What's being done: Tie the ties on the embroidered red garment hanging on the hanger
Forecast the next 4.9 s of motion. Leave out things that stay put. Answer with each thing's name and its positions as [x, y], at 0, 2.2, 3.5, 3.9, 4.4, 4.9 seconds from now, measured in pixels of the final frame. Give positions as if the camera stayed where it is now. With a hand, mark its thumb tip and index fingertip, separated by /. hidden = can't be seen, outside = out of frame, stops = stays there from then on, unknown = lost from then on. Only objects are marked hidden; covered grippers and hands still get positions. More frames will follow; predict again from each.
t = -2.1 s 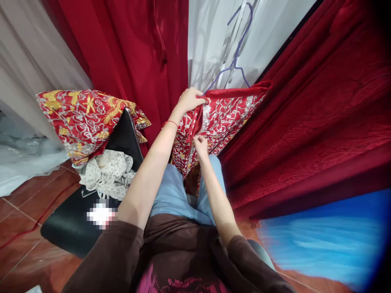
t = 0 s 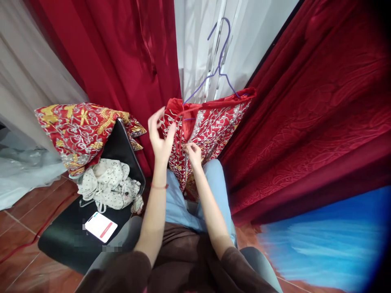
red embroidered skirt with ties: [205, 130] [204, 140] [197, 136] [193, 126] [200, 128] [201, 126]
left hand: [172, 125]/[164, 112] [161, 94]/[163, 105] [165, 93]/[166, 100] [183, 126]/[170, 120] [169, 129]/[169, 129] [177, 128]/[176, 126]
right hand: [186, 144]/[185, 146] [240, 114]/[258, 95] [217, 113]/[223, 101] [198, 97]/[202, 108] [179, 120]/[181, 122] [180, 121]/[180, 125]

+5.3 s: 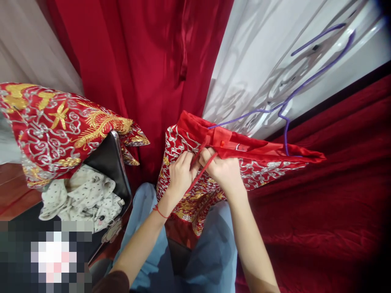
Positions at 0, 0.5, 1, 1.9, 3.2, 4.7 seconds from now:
red embroidered skirt with ties: [214, 177] [227, 167] [232, 168] [231, 173] [229, 173] [235, 172]
left hand: [195, 161]/[195, 164] [192, 180]/[193, 183] [183, 190]/[185, 194] [181, 197]/[184, 187] [197, 180]/[193, 171] [183, 192]/[181, 193]
right hand: [206, 153]/[203, 155] [203, 165]/[204, 155] [200, 163]/[202, 176] [197, 195]/[189, 195] [196, 177]/[190, 176] [210, 179]/[202, 175]

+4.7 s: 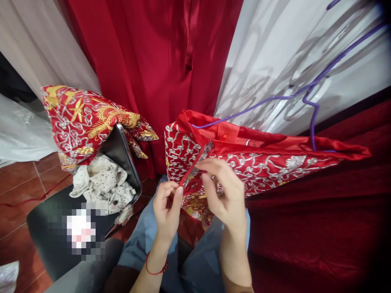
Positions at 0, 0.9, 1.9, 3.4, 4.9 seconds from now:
red embroidered skirt with ties: [238, 171] [232, 169] [229, 158] [229, 170] [228, 172]
left hand: [180, 187]/[178, 188] [152, 151]/[145, 149] [215, 136]/[216, 136] [185, 138]/[193, 142] [196, 132]/[196, 140]
right hand: [206, 176]/[198, 171] [287, 167]/[283, 161] [222, 132]/[219, 148] [240, 137]/[231, 143] [234, 146]/[228, 141]

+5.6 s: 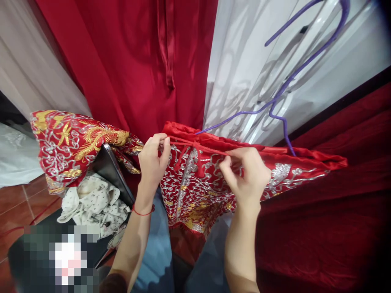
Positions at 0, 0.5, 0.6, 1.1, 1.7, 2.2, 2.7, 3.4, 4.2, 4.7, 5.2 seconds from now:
red embroidered skirt with ties: [214, 181] [219, 176] [218, 177] [234, 196] [236, 196] [233, 203] [233, 200] [221, 193] [214, 186] [201, 186] [173, 210]
red and gold embroidered jacket: [72, 146] [72, 146] [72, 146] [72, 146] [72, 146] [72, 146] [72, 146] [72, 146] [72, 146] [55, 147] [46, 150]
left hand: [169, 139]/[169, 140] [175, 137]/[178, 130] [174, 133]/[175, 128] [246, 161]/[247, 148] [245, 158]/[239, 157] [184, 132]/[182, 120] [182, 126]/[176, 121] [185, 125]/[184, 128] [178, 148]/[178, 124] [61, 168]/[90, 166] [61, 166]/[60, 170]
right hand: [227, 156]/[224, 154] [296, 162]/[325, 144] [300, 163]/[318, 147] [336, 195]/[340, 188] [352, 199]/[374, 205] outside outside [314, 184]/[333, 182] [306, 168]/[318, 166] [254, 162]/[285, 149] [172, 179]/[176, 167]

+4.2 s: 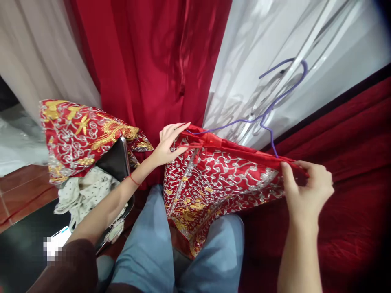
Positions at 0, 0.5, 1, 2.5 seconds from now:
red embroidered skirt with ties: [215, 177] [203, 178] [187, 192] [187, 192]
red and gold embroidered jacket: [82, 137] [82, 135] [77, 135] [144, 249]
left hand: [188, 145]/[189, 125] [75, 156]/[100, 157] [74, 154]/[70, 158] [152, 202]/[154, 188]
right hand: [282, 165]/[289, 165] [247, 159]/[269, 149] [187, 168]/[191, 159] [186, 243]/[186, 245]

